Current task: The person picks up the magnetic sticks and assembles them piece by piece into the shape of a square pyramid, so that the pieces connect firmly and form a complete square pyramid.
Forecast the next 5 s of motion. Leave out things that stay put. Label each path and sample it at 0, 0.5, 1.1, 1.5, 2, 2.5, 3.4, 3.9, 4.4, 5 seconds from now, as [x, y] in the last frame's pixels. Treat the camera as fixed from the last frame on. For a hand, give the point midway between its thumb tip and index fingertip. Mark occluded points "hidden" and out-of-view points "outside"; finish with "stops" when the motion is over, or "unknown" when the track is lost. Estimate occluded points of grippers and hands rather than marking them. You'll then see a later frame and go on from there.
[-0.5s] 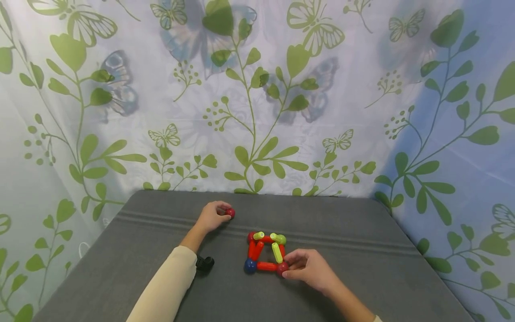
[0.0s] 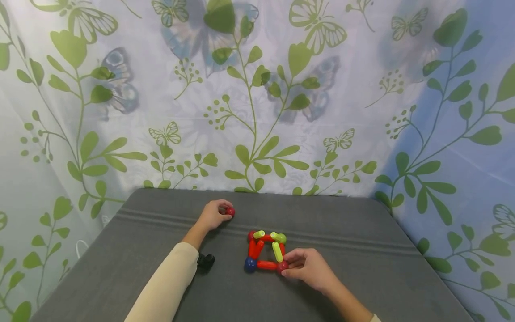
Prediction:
red magnetic ball: [230, 212] [241, 215] [257, 223] [264, 230] [268, 235] [268, 236] [269, 238] [269, 238] [269, 238] [267, 234]
left hand: [235, 213] [246, 217] [262, 226] [270, 232] [274, 237] [273, 239] [263, 244] [264, 241] [263, 253] [253, 261]
right hand: [285, 269] [285, 269] [285, 268] [285, 269] [284, 268] [285, 259] [280, 257] [281, 258] [281, 259] [282, 264]

